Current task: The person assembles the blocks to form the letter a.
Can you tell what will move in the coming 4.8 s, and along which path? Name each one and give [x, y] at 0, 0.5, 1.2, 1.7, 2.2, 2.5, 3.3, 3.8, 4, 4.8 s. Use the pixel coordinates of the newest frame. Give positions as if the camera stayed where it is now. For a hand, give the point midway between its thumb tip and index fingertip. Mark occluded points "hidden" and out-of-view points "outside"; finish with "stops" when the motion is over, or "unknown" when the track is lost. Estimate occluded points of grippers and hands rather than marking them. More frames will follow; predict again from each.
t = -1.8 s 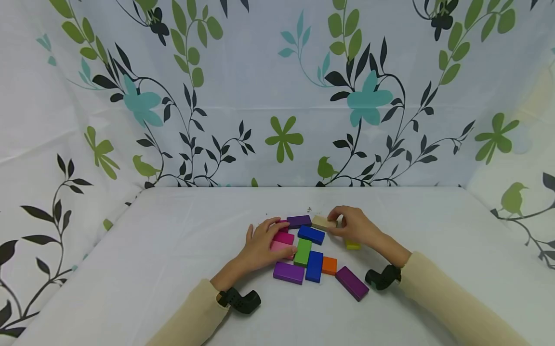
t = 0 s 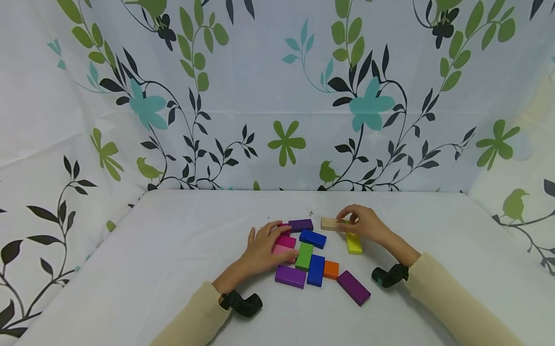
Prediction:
right hand: [333, 223] [325, 227] [316, 240] [314, 236] [315, 233] [314, 234] [315, 230] [315, 230] [316, 231] [333, 226]

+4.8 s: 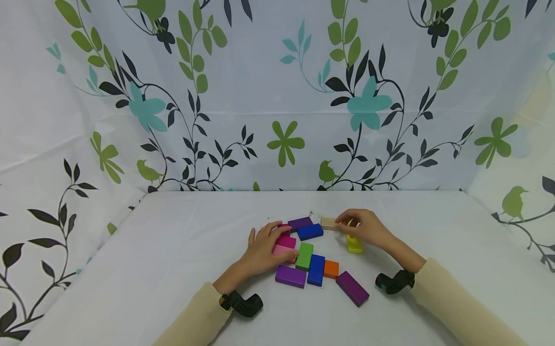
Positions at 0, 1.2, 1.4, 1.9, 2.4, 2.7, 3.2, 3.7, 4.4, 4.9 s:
right hand: [332, 225] [345, 232] stops

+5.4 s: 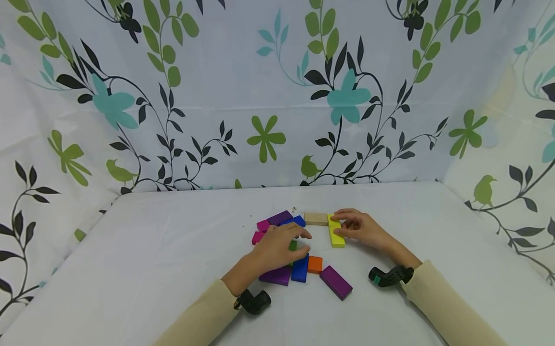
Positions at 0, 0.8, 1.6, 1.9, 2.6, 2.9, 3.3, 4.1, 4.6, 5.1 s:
small orange block: [315, 264] [315, 263] [317, 258] [323, 255] [332, 252] [336, 253] [336, 253] [340, 251] stops
left hand: [305, 244] [313, 265] [316, 258] [321, 256] [329, 252] [333, 253] [330, 252] stops

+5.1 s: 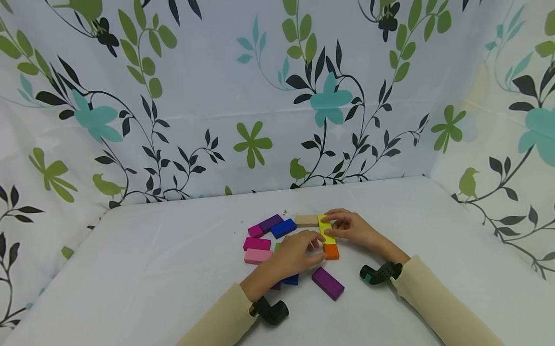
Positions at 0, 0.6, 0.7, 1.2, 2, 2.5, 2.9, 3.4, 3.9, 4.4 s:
plum purple block: [328, 284] [328, 284] [329, 284] [328, 285] [319, 284] [316, 278] [313, 273] [310, 266] [309, 259] [312, 254]
left hand: [320, 250] [320, 266] [322, 270] [321, 281] [313, 282] [311, 278] [308, 273] [304, 266] [303, 260] [305, 255]

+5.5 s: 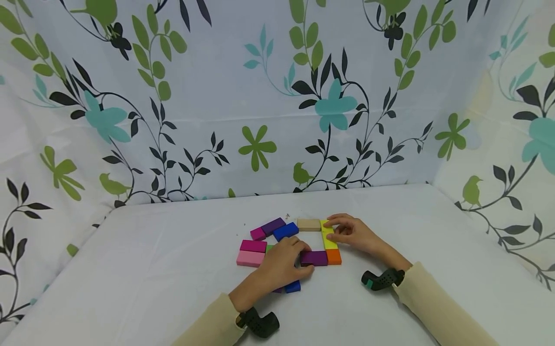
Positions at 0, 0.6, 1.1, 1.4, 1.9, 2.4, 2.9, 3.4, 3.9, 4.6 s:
blue block: [292, 283] [292, 283] [291, 274] [290, 274] [285, 277] [285, 267] stops
left hand: [307, 258] [302, 257] [295, 275] [294, 275] [290, 276] [283, 267] stops

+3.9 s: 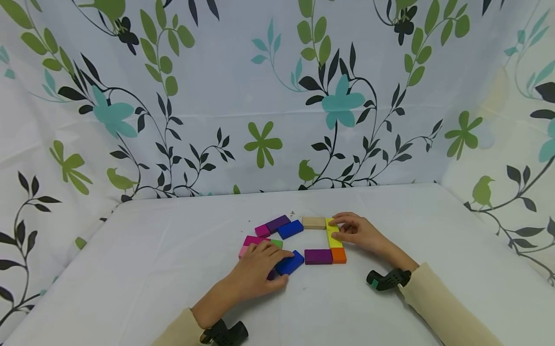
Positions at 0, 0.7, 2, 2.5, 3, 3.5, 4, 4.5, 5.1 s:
green block: [277, 244] [277, 244] [274, 253] [275, 252] [276, 251] [276, 250] [282, 252] [295, 260] [312, 272]
left hand: [286, 265] [285, 267] [273, 254] [274, 253] [275, 251] [275, 250] [281, 253] [294, 261] [312, 274]

